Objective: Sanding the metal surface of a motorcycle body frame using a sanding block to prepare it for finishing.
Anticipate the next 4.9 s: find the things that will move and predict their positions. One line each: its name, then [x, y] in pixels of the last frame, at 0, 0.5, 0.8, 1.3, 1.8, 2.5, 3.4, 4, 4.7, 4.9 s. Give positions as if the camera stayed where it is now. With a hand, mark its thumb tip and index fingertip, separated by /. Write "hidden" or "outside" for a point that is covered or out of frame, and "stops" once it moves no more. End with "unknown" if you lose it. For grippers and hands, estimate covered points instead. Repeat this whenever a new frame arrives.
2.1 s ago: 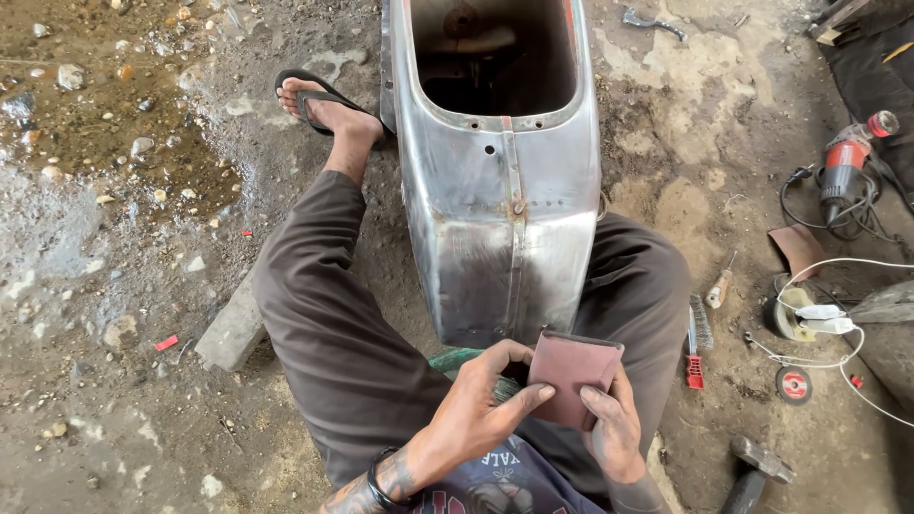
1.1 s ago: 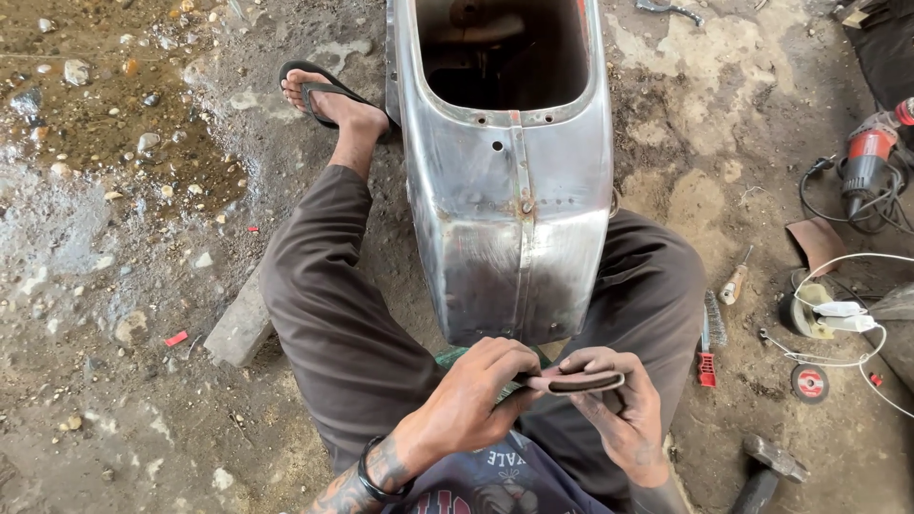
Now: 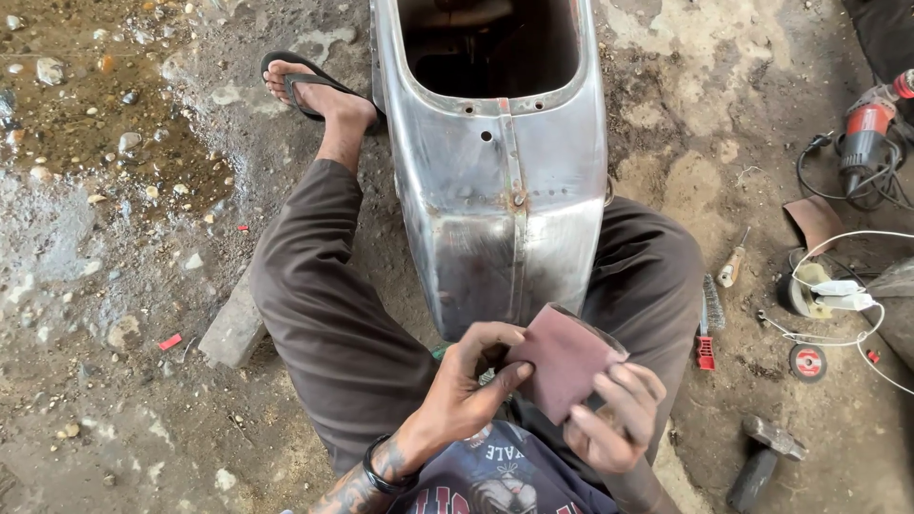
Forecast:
reddish sandpaper-wrapped sanding block: [564, 361] [561, 353] [573, 356] [561, 353] [551, 330] [534, 293] [529, 282] stops
left hand: [523, 372]/[521, 341] [516, 364]/[505, 343] [528, 368]/[510, 351] [519, 354]/[514, 313] [517, 333]/[515, 322] [508, 289]/[508, 270] [511, 272]/[518, 232] [511, 267]/[518, 229] [515, 270]/[521, 235] [511, 267]/[522, 226]
right hand: [567, 409]/[585, 414] [621, 391]/[638, 328] [569, 376]/[577, 336] [572, 408]/[556, 365] [572, 361]/[635, 302] [533, 291]/[518, 270] [517, 281]/[517, 250] [514, 278]/[518, 242] stops

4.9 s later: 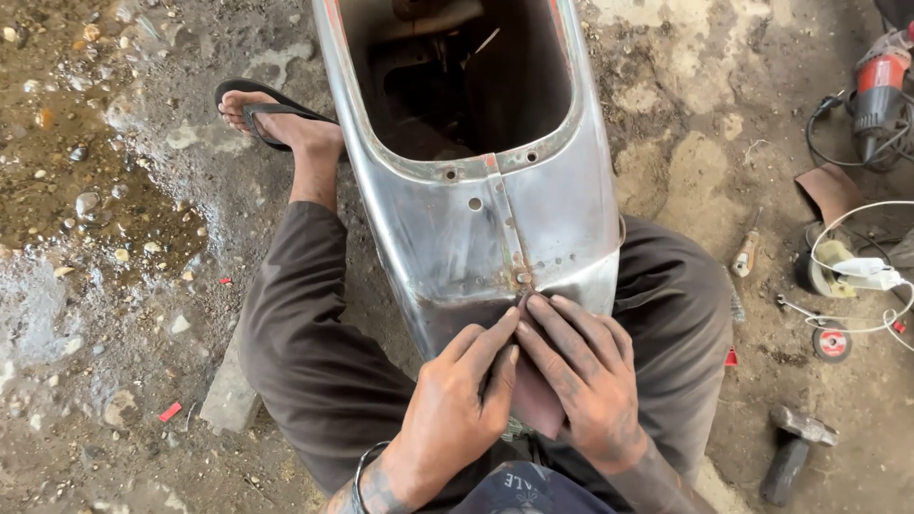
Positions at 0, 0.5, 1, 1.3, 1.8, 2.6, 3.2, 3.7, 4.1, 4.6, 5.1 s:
reddish sandpaper-wrapped sanding block: [540, 371] [541, 380] [543, 384] [543, 383] [541, 374] [544, 399] [546, 403] [540, 390] [539, 393] [529, 385] [536, 386]
left hand: [511, 359]/[519, 311] [515, 367]/[518, 321] [515, 369]/[521, 324] [515, 365]/[519, 320] [508, 346]/[509, 304] [438, 185]/[445, 138] [448, 179]/[441, 139] [455, 186]/[440, 138] [480, 236]/[459, 143] [512, 299]/[485, 149] [505, 304]/[489, 147]
right hand: [518, 366]/[519, 322] [521, 380]/[521, 328] [522, 385]/[522, 333] [520, 380]/[522, 330] [525, 375]/[524, 325] [555, 385]/[524, 346] [546, 414]/[529, 353] [537, 386]/[532, 351] [536, 389]/[529, 346] [528, 377]/[518, 331] [534, 381]/[524, 333]

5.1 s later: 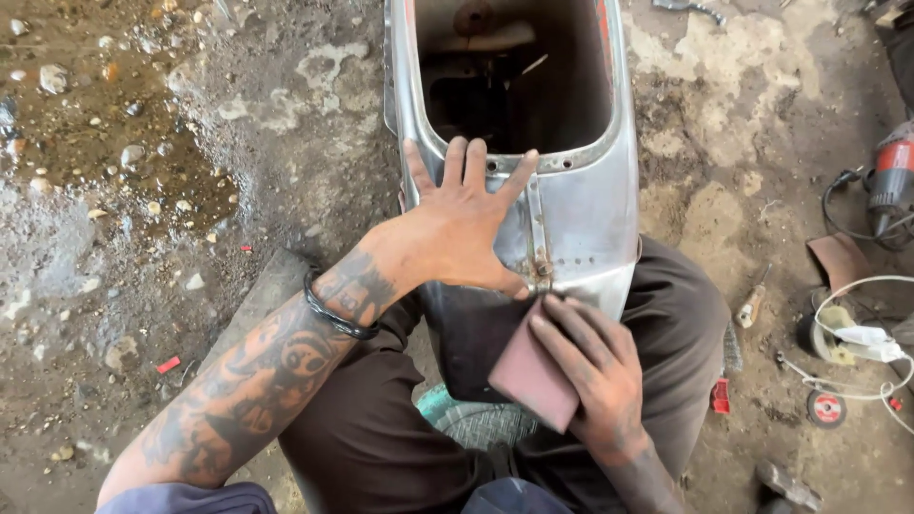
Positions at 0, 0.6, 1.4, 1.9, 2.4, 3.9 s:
reddish sandpaper-wrapped sanding block: [540, 367] [539, 367] [546, 367] [544, 360] [581, 395] [577, 392]
right hand: [538, 364]/[536, 316] [538, 362]/[534, 317] [547, 360]/[539, 317] [542, 358]/[540, 310] [571, 397]/[558, 354] [563, 370]/[567, 361]

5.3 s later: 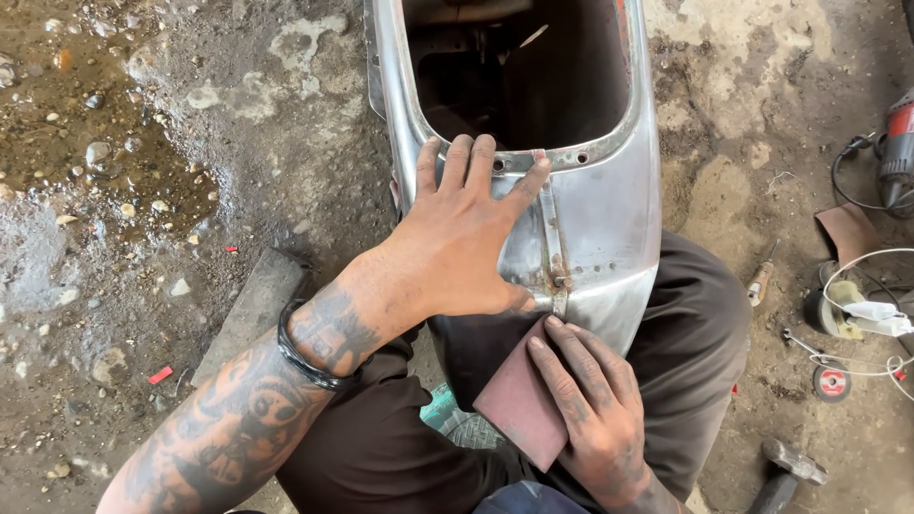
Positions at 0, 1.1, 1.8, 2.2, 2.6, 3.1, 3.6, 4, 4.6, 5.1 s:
reddish sandpaper-wrapped sanding block: [528, 395] [532, 384] [539, 393] [533, 377] [538, 385] [534, 379] [535, 381] [537, 390] [538, 397] [536, 381]
right hand: [534, 382]/[534, 339] [535, 375]/[536, 321] [545, 379]/[540, 332] [538, 379]/[539, 322] [545, 378]/[544, 324] [543, 369]/[543, 319] [544, 371]/[542, 320] [547, 381]/[543, 333] [547, 381]/[542, 337] [544, 369]/[543, 318]

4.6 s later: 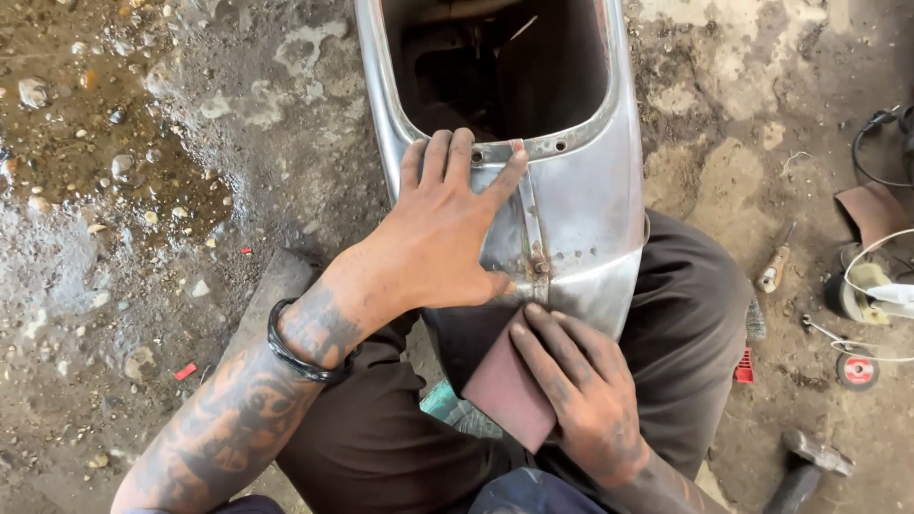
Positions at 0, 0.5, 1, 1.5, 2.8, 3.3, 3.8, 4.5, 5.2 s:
reddish sandpaper-wrapped sanding block: [516, 381] [512, 366] [517, 365] [632, 382] [623, 382] [615, 382] [611, 381] [561, 389] [526, 374]
left hand: [500, 280]/[515, 147] [504, 282]/[515, 149] [504, 280]/[514, 151] [520, 319]/[517, 147] [500, 275]/[517, 154] [504, 307]/[518, 150] [497, 243]/[518, 156] [503, 287]/[518, 148] [506, 287]/[512, 150]
right hand: [526, 366]/[518, 322] [521, 354]/[516, 303] [528, 353]/[523, 302] [603, 363]/[620, 335] [595, 346]/[618, 343] [589, 354]/[606, 345] [590, 356]/[603, 346] [547, 365]/[554, 354] [530, 359]/[528, 321]

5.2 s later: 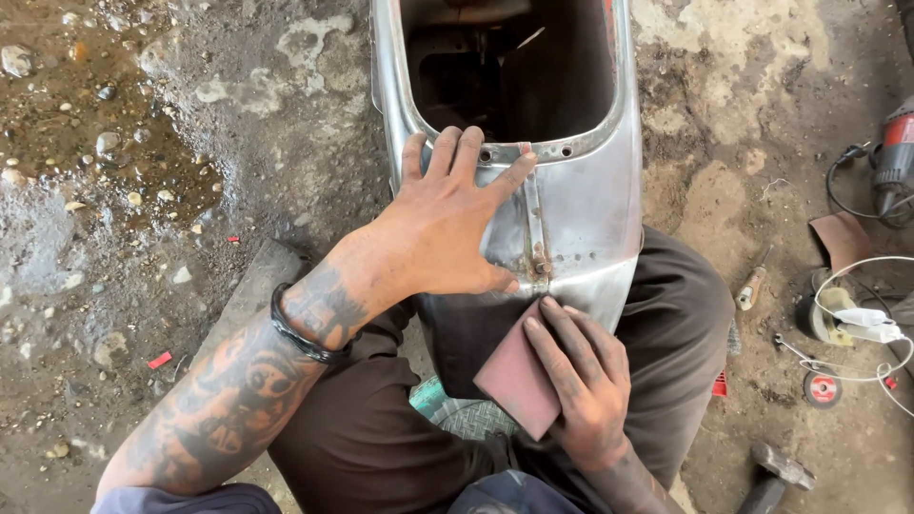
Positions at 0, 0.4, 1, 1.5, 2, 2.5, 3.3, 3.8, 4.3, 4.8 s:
reddish sandpaper-wrapped sanding block: [524, 371] [530, 381] [540, 376] [542, 366] [540, 359] [541, 369] [544, 367] [539, 356] [542, 367] [543, 377]
right hand: [528, 357]/[529, 320] [529, 365]/[531, 325] [540, 364]/[537, 324] [535, 361]/[542, 312] [535, 358]/[541, 306] [533, 369]/[540, 315] [541, 363]/[546, 313] [537, 350]/[541, 299] [537, 364]/[540, 312] [544, 371]/[542, 326]

